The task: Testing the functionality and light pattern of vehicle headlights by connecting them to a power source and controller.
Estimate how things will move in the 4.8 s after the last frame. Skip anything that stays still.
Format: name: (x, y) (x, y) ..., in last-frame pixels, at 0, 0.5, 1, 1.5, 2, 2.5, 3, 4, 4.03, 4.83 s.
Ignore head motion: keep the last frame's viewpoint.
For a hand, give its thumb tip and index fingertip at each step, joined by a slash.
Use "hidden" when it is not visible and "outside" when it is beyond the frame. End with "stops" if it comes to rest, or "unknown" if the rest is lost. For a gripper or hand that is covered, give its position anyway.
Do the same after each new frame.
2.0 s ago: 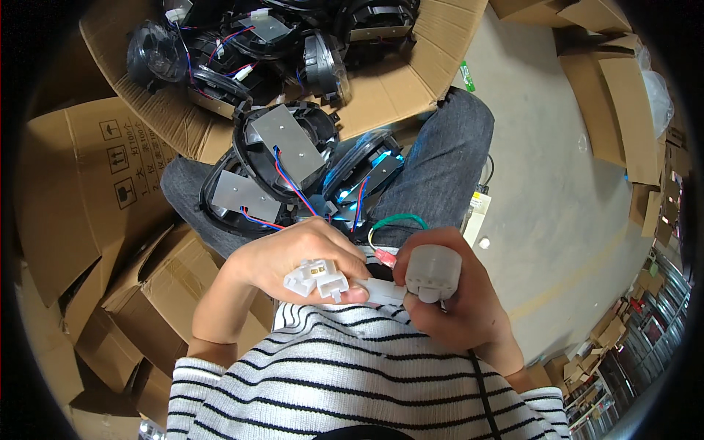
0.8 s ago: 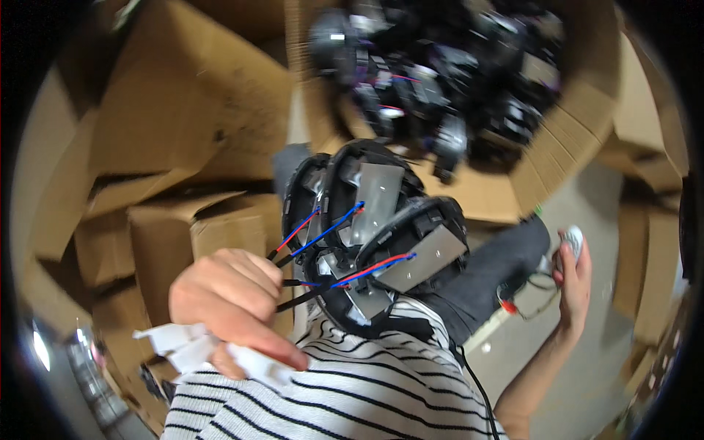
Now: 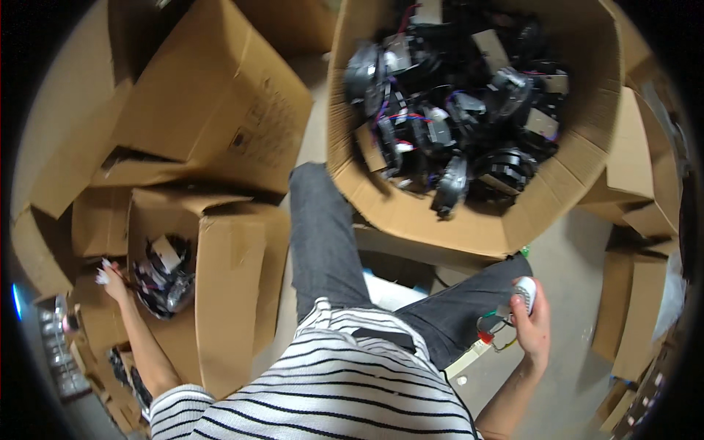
white switch controller with wires: (525, 294) (528, 300) (525, 314) (528, 328) (479, 339) (453, 348) (436, 354) (466, 357) stops
large cardboard box of headlights: (468, 115) (468, 115) (487, 75) (492, 87) (464, 133) (447, 159) (448, 176) stops
bunch of black headlights with clear lenses: hidden hidden hidden hidden (390, 253) (390, 253) (402, 261) (427, 286) (426, 286) (420, 280)
left hand: (106, 264)/(112, 263) (214, 273)/(205, 279) (361, 4)/outside (338, 44)/(334, 44) (311, 111)/(304, 107) (313, 99)/(311, 97) (384, 249)/(384, 240) (420, 324)/(437, 315) (419, 325)/(438, 317) (402, 334)/(424, 327)
right hand: (513, 297)/(515, 289) (517, 305)/(522, 299) (517, 313)/(521, 310) (519, 331)/(523, 327) (469, 343)/(481, 329) (441, 353)/(456, 334) (425, 359)/(441, 342) (444, 364)/(462, 341) stops

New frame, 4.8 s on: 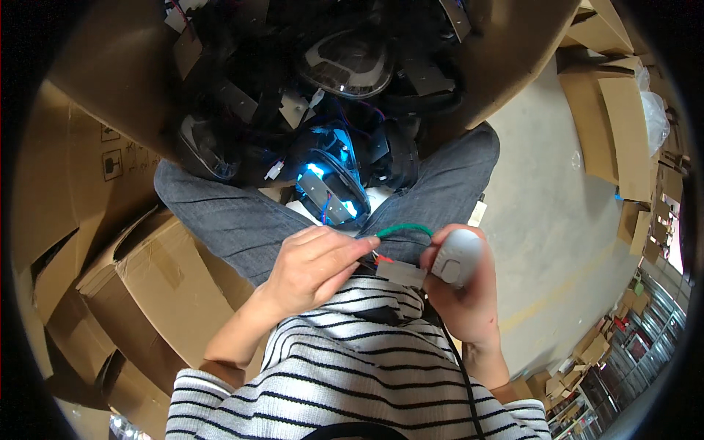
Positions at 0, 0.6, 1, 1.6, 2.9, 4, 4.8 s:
white switch controller with wires: (458, 256) (442, 251) (440, 243) (395, 235) (451, 243) (437, 233) (427, 215)
bunch of black headlights with clear lenses: (328, 181) (327, 187) (321, 176) (325, 172) (350, 187) (329, 181) (366, 198)
left hand: (350, 263)/(369, 241) (356, 277)/(374, 256) (296, 133)/(290, 116) (278, 144)/(285, 131) (340, 231)/(381, 192) (364, 240)/(393, 201) (362, 226)/(376, 196)
right hand: (430, 281)/(434, 241) (431, 265)/(428, 233) (422, 261)/(427, 226) (398, 257)/(403, 213) (428, 263)/(436, 224) (420, 257)/(425, 216) (417, 222)/(421, 207)

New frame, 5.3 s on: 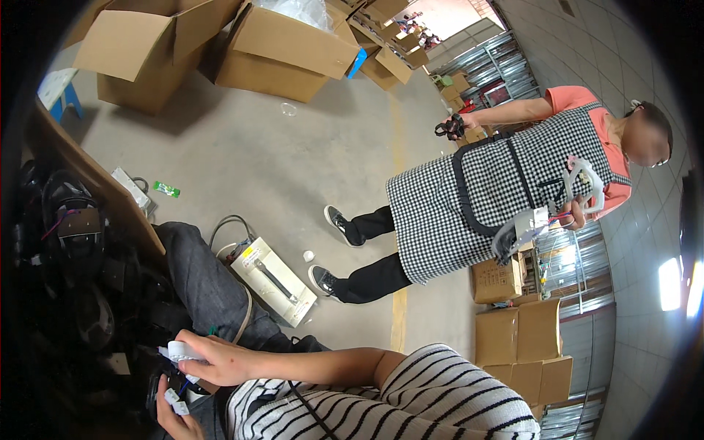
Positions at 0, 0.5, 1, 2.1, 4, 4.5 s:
bunch of black headlights with clear lenses: (162, 387) (165, 387) (171, 392) (166, 390) (130, 425) (131, 420)
left hand: (172, 396)/(161, 378) (166, 396)/(161, 381) (159, 404)/(162, 389) (136, 415)/(144, 404) unknown

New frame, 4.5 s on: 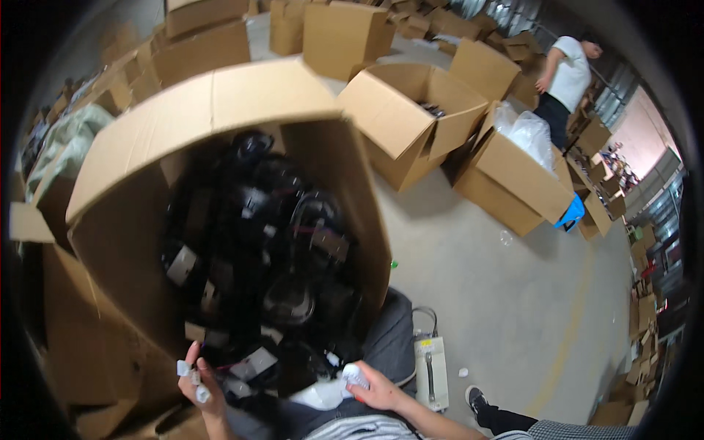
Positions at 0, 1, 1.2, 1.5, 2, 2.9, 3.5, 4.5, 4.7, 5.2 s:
white switch controller with wires: (355, 376) (379, 378) (361, 379) (356, 388) (361, 405) (403, 371) (414, 357) (421, 362) (414, 371) (412, 383)
bunch of black headlights with clear lenses: (262, 372) (294, 366) (290, 374) (300, 374) (290, 376) (283, 387) (298, 371) (333, 325) (315, 324) (315, 347)
left hand: (201, 360)/(197, 347) (327, 407)/(335, 406) (324, 412)/(329, 416) (324, 416)/(328, 422) (330, 427)/(334, 431) outside (279, 337)/(298, 333) (313, 305)/(309, 296) (322, 348)/(316, 331) (351, 395)/(358, 368)
right hand: (348, 388)/(346, 374) (365, 402)/(358, 377) (354, 398)/(346, 374) (353, 404)/(343, 383) (356, 420)/(345, 399) (404, 375)/(389, 369) (420, 355)/(404, 352) (421, 363)/(408, 357) (411, 379)/(401, 367) (393, 405)/(393, 375)

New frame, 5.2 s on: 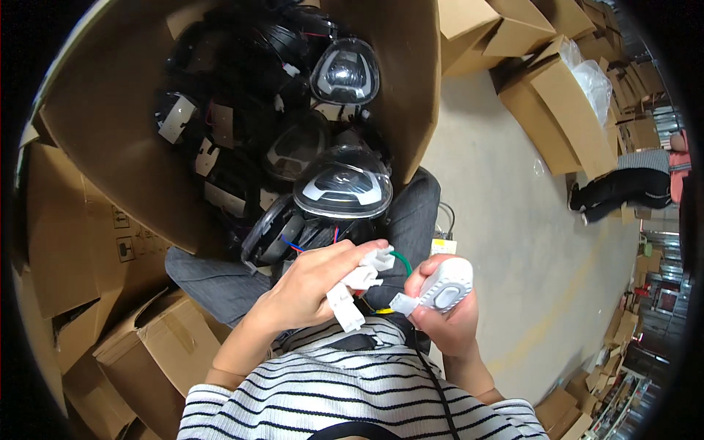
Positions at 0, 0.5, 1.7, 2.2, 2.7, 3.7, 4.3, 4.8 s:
white switch controller with wires: (447, 285) (449, 270) (451, 269) (492, 254) (416, 239) (384, 251) (376, 272) (395, 271)
bunch of black headlights with clear lenses: (324, 209) (340, 208) (328, 207) (283, 255) (276, 248) (247, 212) (226, 209) (275, 217)
left hand: (362, 286)/(380, 247) (365, 275)/(378, 243) (357, 279)/(358, 264) (214, 213)/(227, 201) (209, 121)/(211, 125) (218, 192)/(208, 197) (250, 246)/(244, 229) (299, 300)/(304, 287)
right hand: (414, 312)/(425, 267) (421, 296)/(428, 255) (469, 266)/(437, 255) (516, 249)/(485, 239) (433, 231)/(404, 228) (391, 243)/(373, 242) (366, 295)/(362, 263) (371, 303)/(367, 261)

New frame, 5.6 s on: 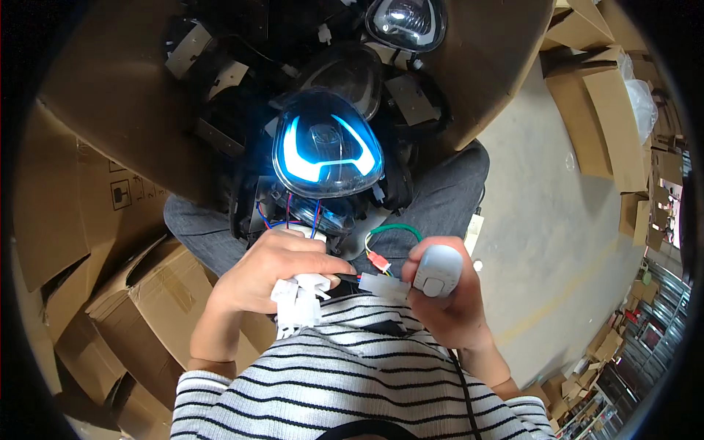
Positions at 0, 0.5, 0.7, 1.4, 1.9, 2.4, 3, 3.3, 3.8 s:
white switch controller with wires: (438, 272) (432, 253) (436, 249) (488, 259) (463, 257) (457, 254) (456, 255) (449, 255) (440, 254)
bunch of black headlights with clear lenses: (321, 170) (321, 167) (317, 166) (253, 267) (240, 293) (226, 318) (239, 321) (247, 324) (247, 327)
left hand: (331, 289)/(344, 270) (341, 288)/(353, 271) (338, 283)/(348, 266) (199, 415)/(206, 397) (242, 407)/(245, 392) (236, 411)/(234, 392) (245, 408)/(243, 397) (253, 406)/(251, 394) (250, 406)/(256, 387)
right hand: (415, 295)/(416, 254) (421, 267)/(419, 238) (437, 255)/(424, 232) (467, 278)/(473, 244) (447, 278)/(443, 242) (442, 276)/(438, 240) (438, 275)/(438, 240) (432, 275)/(431, 241) (423, 275)/(421, 240)

